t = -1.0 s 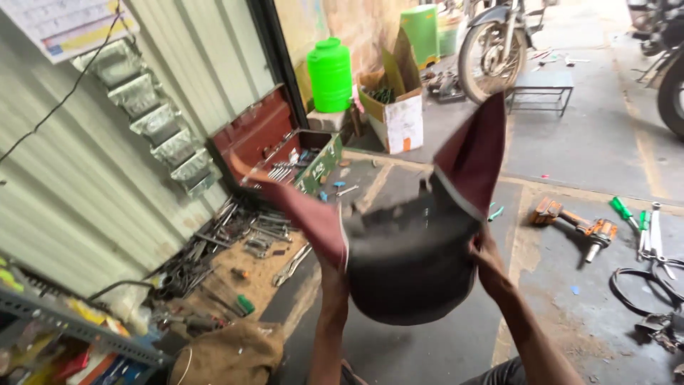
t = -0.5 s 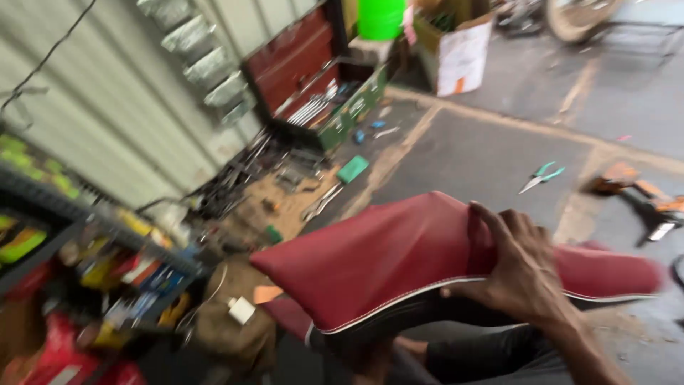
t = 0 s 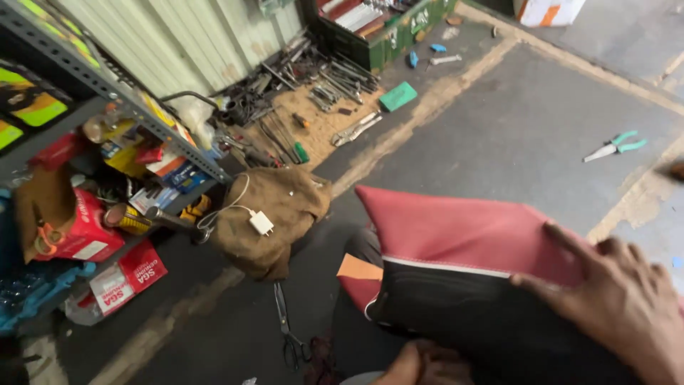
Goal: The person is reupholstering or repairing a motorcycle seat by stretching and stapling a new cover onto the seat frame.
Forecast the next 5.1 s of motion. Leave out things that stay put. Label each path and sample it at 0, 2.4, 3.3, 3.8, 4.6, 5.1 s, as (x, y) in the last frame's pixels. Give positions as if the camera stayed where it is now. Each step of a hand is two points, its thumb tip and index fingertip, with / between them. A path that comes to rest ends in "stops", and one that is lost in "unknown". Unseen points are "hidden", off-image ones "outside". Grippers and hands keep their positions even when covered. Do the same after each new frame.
motorcycle seat with red and black cover: (502, 299) (461, 296) (475, 260) (525, 269) (557, 271) (552, 284)
left hand: (432, 338)/(457, 351) (414, 253)/(384, 267) (385, 183)/(384, 187) (408, 183)/(391, 188) (411, 181)/(397, 191) (406, 178)/(386, 194)

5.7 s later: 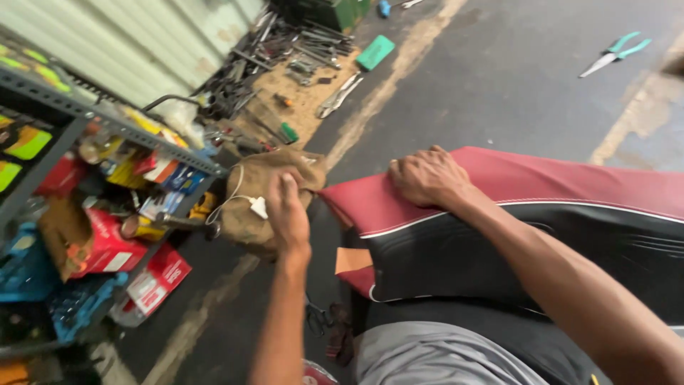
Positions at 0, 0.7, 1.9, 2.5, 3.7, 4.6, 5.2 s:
motorcycle seat with red and black cover: (524, 235) (485, 232) (495, 240) (453, 198) (482, 204) (494, 219) (488, 218)
metal staple gun: hidden hidden hidden hidden outside outside (601, 339)
left hand: (291, 173)/(302, 173) (339, 197)/(352, 186) (327, 197)/(339, 194) (410, 361)/(394, 328) (550, 357)/(544, 311) (563, 358)/(554, 312) (564, 352)/(545, 305)
right hand: (393, 166)/(411, 181) (391, 168)/(411, 183) (383, 173)/(401, 190) (473, 202)/(488, 224) (604, 313)/(595, 322) outside (624, 354)/(636, 368)

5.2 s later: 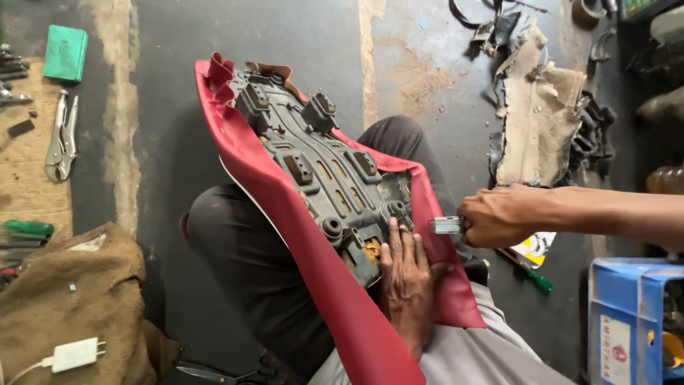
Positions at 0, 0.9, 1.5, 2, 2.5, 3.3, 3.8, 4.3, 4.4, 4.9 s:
motorcycle seat with red and black cover: (321, 198) hidden hidden hidden hidden hidden (325, 196) (328, 212) (326, 211) (330, 204)
metal staple gun: (457, 226) (432, 219) (438, 219) (450, 185) (450, 183) (493, 216) (474, 255) (454, 174) (448, 176) (457, 172)
right hand: (475, 226)/(484, 225) (465, 223)/(478, 212) (452, 228)/(464, 206) (473, 194)/(477, 195) (462, 194)/(477, 194) (513, 234)/(513, 230) (515, 259)/(507, 253) (479, 182)/(481, 182) (474, 180)/(478, 184) (454, 189)/(465, 181)

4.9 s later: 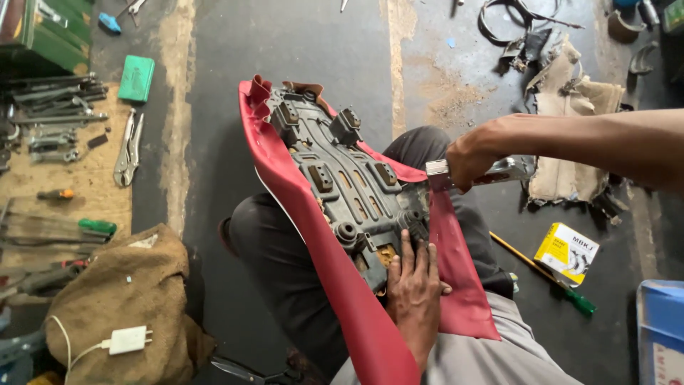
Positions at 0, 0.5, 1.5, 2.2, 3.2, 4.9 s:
motorcycle seat with red and black cover: (344, 198) (338, 207) (331, 225) (300, 136) (242, 18) (237, 157)
metal staple gun: (465, 173) (466, 198) (459, 279) stops
left hand: (444, 284)/(435, 259) (435, 286)/(422, 251) outside (164, 7)/outside (351, 33)/(391, 8) (348, 245)/(346, 250)
right hand: (463, 189)/(474, 183) (491, 221)/(488, 216) (504, 286)/(496, 266) (478, 227)/(468, 182) (409, 45)/outside unknown

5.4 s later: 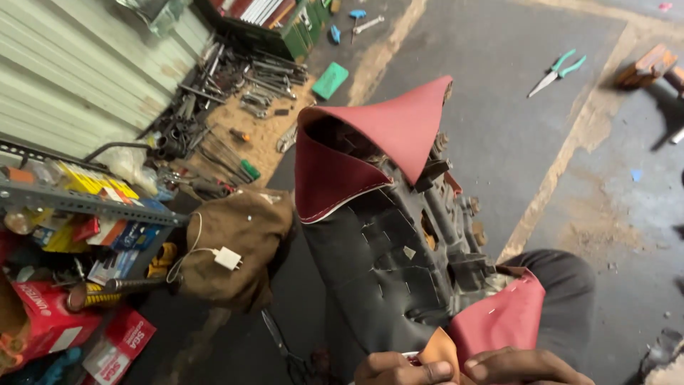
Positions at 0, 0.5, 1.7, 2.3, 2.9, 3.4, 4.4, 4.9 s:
motorcycle seat with red and black cover: (395, 241) (422, 273) (407, 250) (410, 246) (416, 246) (419, 240) (425, 239) (430, 240)
left hand: (440, 366)/(443, 376) outside outside/(535, 360) (496, 382)/(527, 357) (498, 377)/(532, 352) (500, 377)/(528, 356) outside/(566, 357) outside/(570, 359)
right hand: (553, 380)/(541, 377) (584, 370)/(583, 343) (560, 336)/(532, 322) (543, 377)/(541, 364) (543, 369)/(541, 366) (546, 368)/(541, 359) outside/(561, 381) outside

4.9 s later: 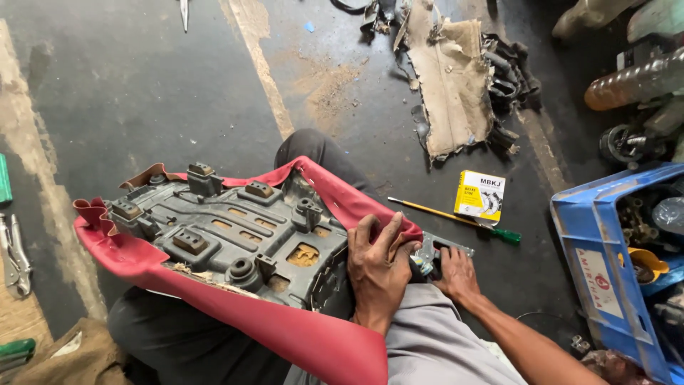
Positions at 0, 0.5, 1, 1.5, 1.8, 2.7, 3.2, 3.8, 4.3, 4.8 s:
motorcycle seat with red and black cover: (246, 235) (245, 246) (233, 246) (233, 245) (230, 247) (240, 243) (226, 254) (185, 316) (180, 285) (170, 282)
metal staple gun: (440, 252) (475, 254) (442, 248) (424, 246) (415, 243) (404, 233) (484, 249) (456, 271) (384, 268) (373, 255)
left hand: (413, 246)/(399, 216) (412, 241)/(375, 207) (406, 245)/(376, 208) (401, 242)/(373, 210) (403, 236)/(376, 209) (408, 229)/(376, 202) (401, 255)/(357, 220) outside/(216, 344) (275, 338)/(268, 324) (280, 336)/(274, 322)
right hand: (434, 274)/(443, 244) (505, 284)/(477, 238) (483, 267)/(454, 237) (452, 256)/(454, 247) (437, 255)/(449, 243) (426, 241)/(433, 221) (505, 276)/(504, 269) (487, 297)/(461, 249) (415, 291)/(410, 253) (399, 264)/(406, 251)

